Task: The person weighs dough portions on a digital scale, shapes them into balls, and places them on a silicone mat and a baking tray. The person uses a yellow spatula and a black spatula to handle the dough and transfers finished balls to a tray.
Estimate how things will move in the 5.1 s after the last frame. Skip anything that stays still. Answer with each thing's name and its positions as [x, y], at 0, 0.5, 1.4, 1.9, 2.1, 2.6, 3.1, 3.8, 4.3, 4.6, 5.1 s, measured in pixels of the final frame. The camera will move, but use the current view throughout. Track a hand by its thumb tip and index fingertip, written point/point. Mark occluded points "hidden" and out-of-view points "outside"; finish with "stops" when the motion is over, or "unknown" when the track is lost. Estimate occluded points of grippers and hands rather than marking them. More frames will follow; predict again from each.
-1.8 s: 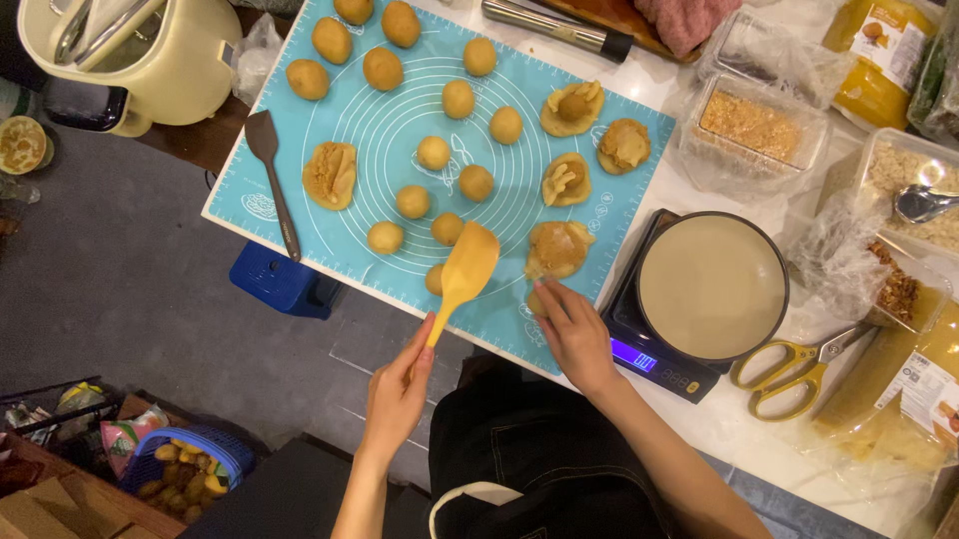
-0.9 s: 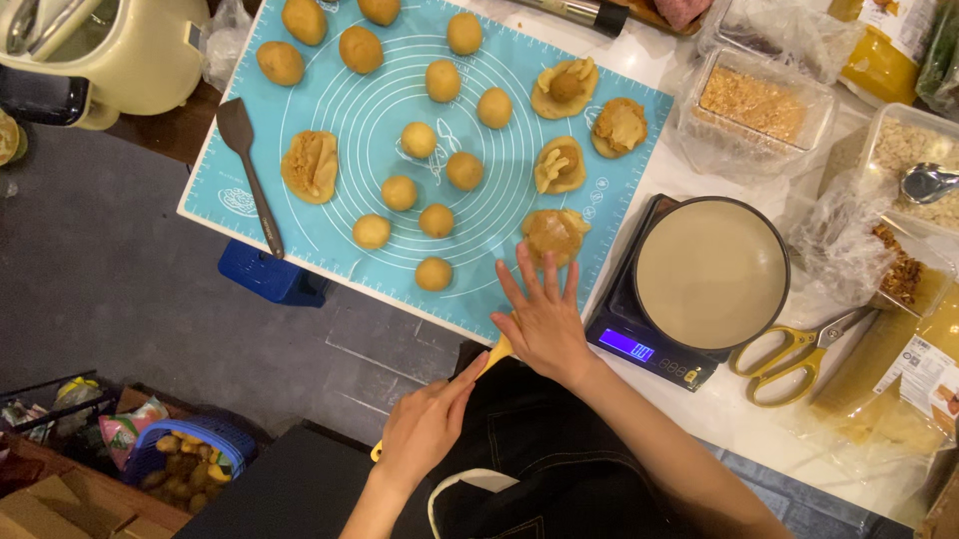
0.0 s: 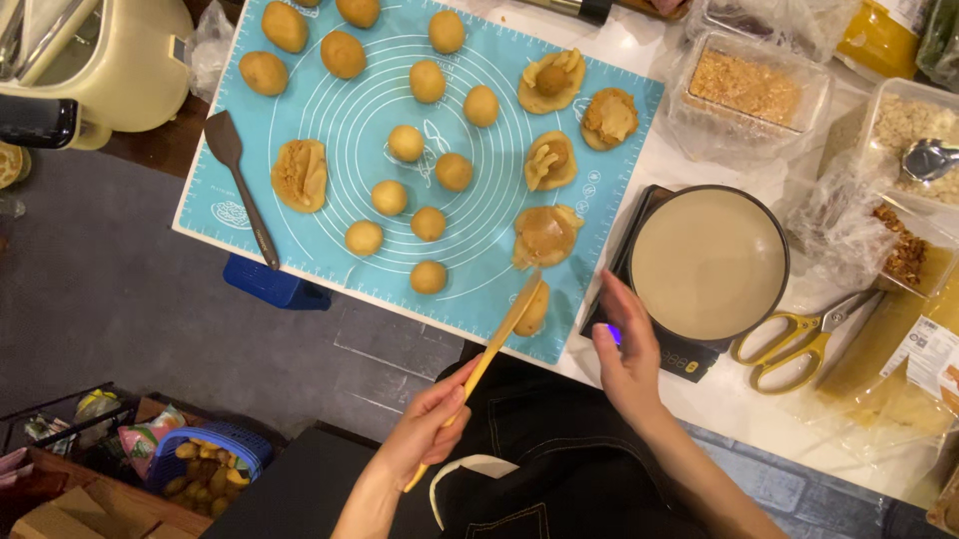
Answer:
yellow spatula: [489, 352] [489, 360] [477, 354] [495, 349] [494, 347] [486, 344] [556, 339] [693, 305] [784, 287] [770, 302] [769, 335]
black spatula: [240, 183] [240, 183] [240, 183] [240, 183] [240, 183] [240, 183] [240, 183] [240, 183] [240, 183] [247, 185] [365, 167]
pale yellow dough portion: [530, 308] [530, 308] [530, 308] [530, 308] [530, 308] [514, 298] [616, 303] [791, 285] [860, 200] [791, 203] [792, 248]
left hand: [458, 392]/[478, 362] [473, 390]/[483, 355] [460, 382]/[468, 348] [471, 388]/[481, 348] [473, 387]/[479, 347] [464, 375]/[472, 345] [518, 388]/[525, 357] [646, 343]/[659, 307] [455, 273]/[451, 263] [271, 231]/[249, 231] [370, 234]/[372, 248]
right hand: [595, 324]/[605, 274] [492, 354]/[493, 297] [465, 341]/[467, 289] [546, 357]/[551, 304] [529, 352]/[536, 304] [527, 347]/[531, 302] [623, 325]/[621, 297] [852, 328]/[798, 281] [783, 281]/[746, 251] [771, 295]/[741, 277] [767, 336]/[744, 309]

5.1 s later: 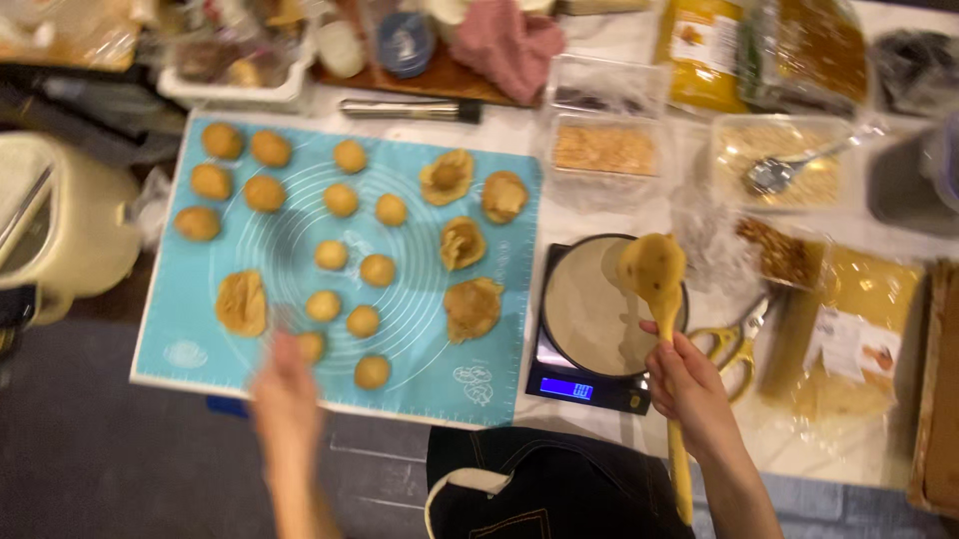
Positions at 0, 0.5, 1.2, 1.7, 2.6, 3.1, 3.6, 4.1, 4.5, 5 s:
yellow spatula: [667, 344] [674, 345] [673, 350] [674, 350] [662, 354] [664, 354] [671, 364] [699, 377] stops
black spatula: [280, 284] [631, 348] [614, 351] [622, 351] [609, 346] [615, 345] [619, 357] [636, 372] [616, 352] [604, 349]
pale yellow dough portion: [652, 265] [651, 269] [645, 285] [646, 285] [632, 292] [637, 278] [645, 281] [664, 294] [648, 302] [637, 308]
left hand: [289, 343]/[301, 354] [578, 406]/[592, 364] [574, 402]/[583, 363] [580, 408]/[588, 368] [573, 403]/[579, 366] [576, 400]/[582, 363] [581, 416]/[587, 376] [594, 424]/[600, 385] [587, 403]/[591, 361] [573, 398]/[579, 358]
right hand: [663, 346]/[642, 325] [666, 356]/[666, 328] [668, 371]/[676, 340] [668, 371]/[674, 341] [656, 376]/[666, 345] [652, 372]/[654, 342] [665, 374]/[655, 349] [686, 396]/[689, 366] [683, 404]/[683, 371] [688, 403]/[691, 370]

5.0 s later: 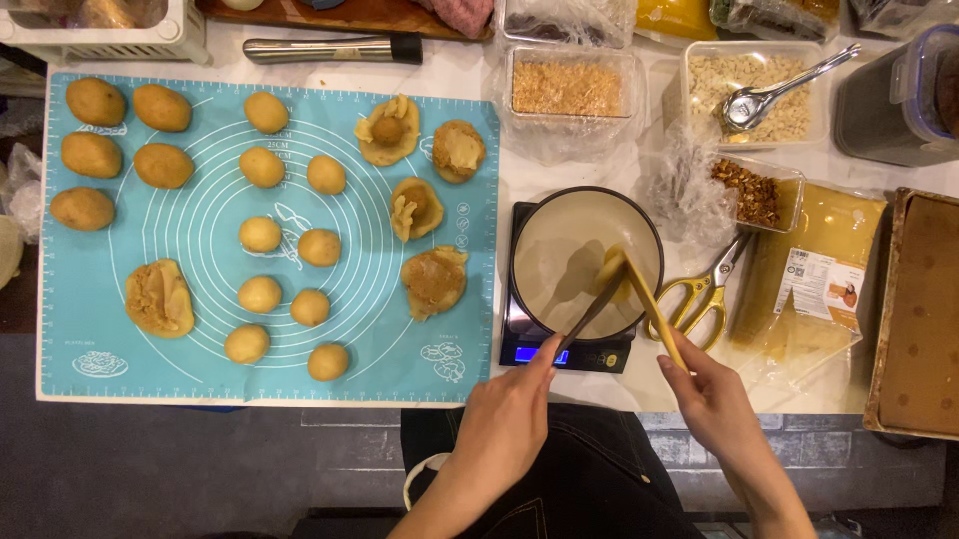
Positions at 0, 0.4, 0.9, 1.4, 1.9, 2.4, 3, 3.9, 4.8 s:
yellow spatula: [667, 338] [667, 329] [666, 331] [670, 341] [673, 341] [670, 340] [669, 338] [687, 342] [404, 294]
black spatula: [583, 322] [570, 307] [581, 325] [563, 312] [583, 305] [583, 303] [570, 293] [509, 278] [103, 321]
pale yellow dough portion: [613, 269] [623, 271] [605, 259] [590, 256] [568, 241] stops
left hand: [550, 374]/[555, 331] [541, 356]/[547, 321] [547, 372]/[551, 336] [530, 365]/[533, 329] [537, 362]/[549, 312] [527, 377]/[549, 309] [523, 359]/[538, 302] [480, 313]/[486, 301] [118, 361]/[87, 345]
right hand: [662, 361]/[665, 326] [663, 355]/[665, 319] [658, 356]/[658, 325] [666, 364]/[652, 338] [667, 362]/[657, 330] [663, 358]/[654, 327] [659, 353]/[648, 325] [677, 348]/[657, 321] [441, 312]/[428, 252]

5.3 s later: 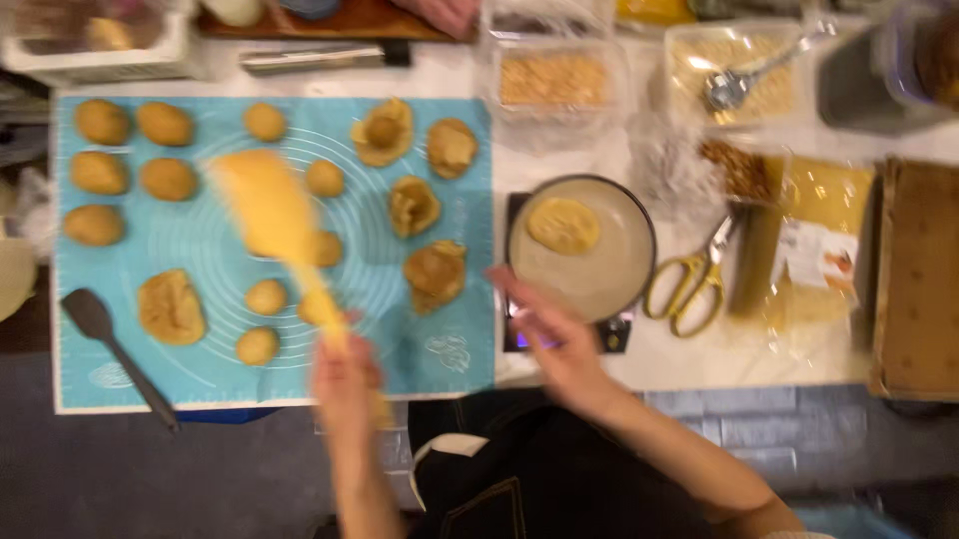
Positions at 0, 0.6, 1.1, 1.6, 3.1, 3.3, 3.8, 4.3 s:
yellow spatula: [310, 284] hidden hidden [206, 366] stops
pale yellow dough portion: [562, 225] [562, 225] [562, 225] [562, 225] [588, 235] [589, 241] [575, 253] [577, 261]
orange egg yolk ball: hidden outside outside hidden [603, 227] [601, 235] [582, 245] [578, 257]
left hand: [347, 335]/[349, 316] [253, 306]/[234, 283] unknown
right hand: [526, 325]/[520, 278] [925, 426]/[945, 438] outside [953, 326]/outside [630, 272]/[657, 233] [629, 265]/[650, 236] [640, 268]/[670, 233] [659, 240]/[674, 238]

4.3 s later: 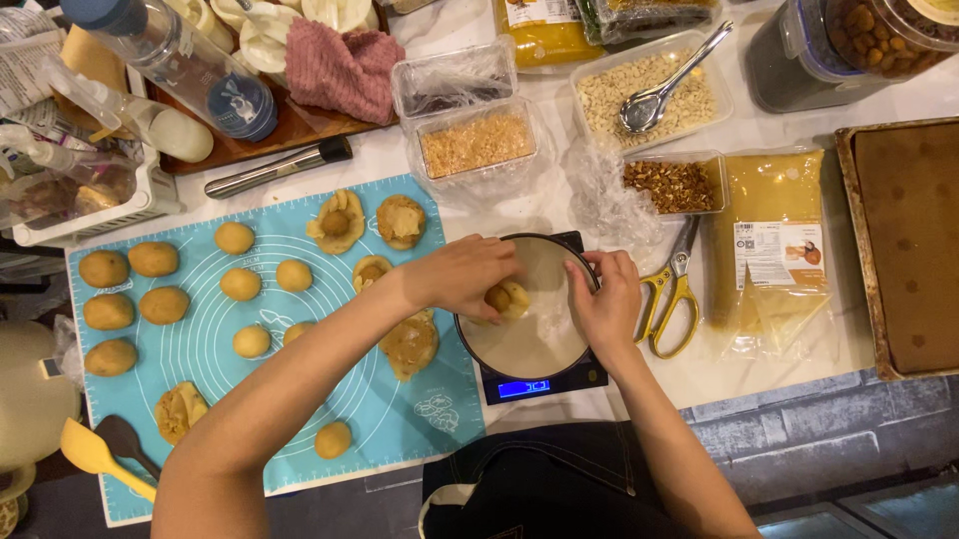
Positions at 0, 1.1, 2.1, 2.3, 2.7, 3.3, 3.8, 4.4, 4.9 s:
yellow spatula: [120, 472] [120, 472] [109, 465] outside [55, 529] [419, 434] [854, 417] [868, 370] [888, 339]
pale yellow dough portion: [509, 299] [539, 307] [528, 302] stops
orange egg yolk ball: [499, 298] [535, 310] [526, 297] stops
left hand: [493, 323]/[516, 281] [553, 328]/[541, 269] [137, 472]/[106, 479] [118, 537]/outside [110, 511]/[83, 529] [398, 460]/[395, 430] [691, 410]/[747, 368] [735, 381]/[782, 339] [774, 355]/[795, 322]
right hand: [570, 265]/[585, 259] [650, 312]/[656, 288] [672, 409]/[683, 385] [690, 408]/[698, 386] [702, 402]/[709, 381] [791, 396]/[788, 395] [902, 322]/[871, 297] [771, 407]/[788, 387] [736, 363]/[767, 336]

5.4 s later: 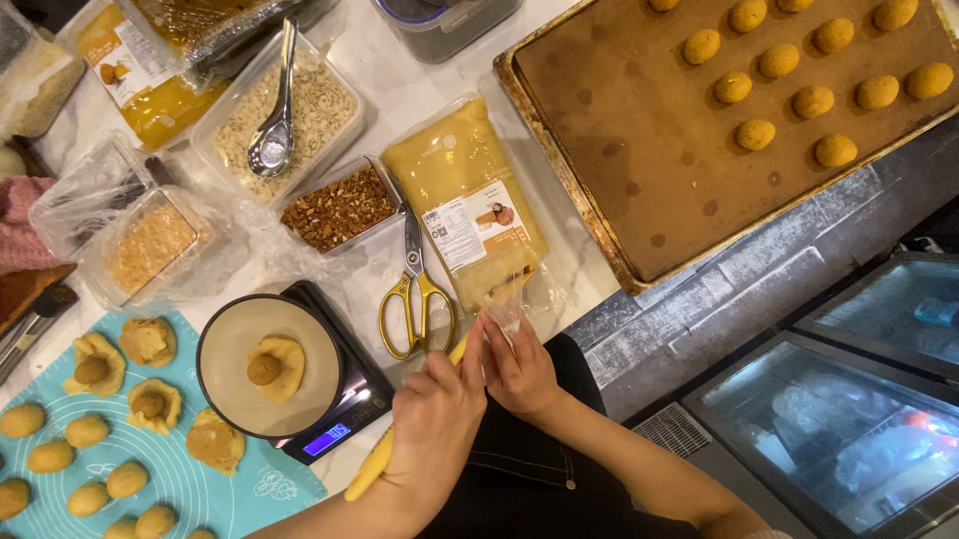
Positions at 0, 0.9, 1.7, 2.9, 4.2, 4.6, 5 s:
yellow spatula: [457, 352] [473, 345] [494, 374] outside outside outside outside
left hand: [446, 375]/[466, 319] [462, 361]/[486, 322] [498, 378]/[492, 360] outside outside outside outside/[183, 537]
right hand: [487, 343]/[488, 316] [549, 322]/[566, 284] [539, 314]/[549, 290] [272, 375]/[255, 368] [326, 380]/[307, 360] [276, 417]/[259, 396] [291, 392]/[284, 361]

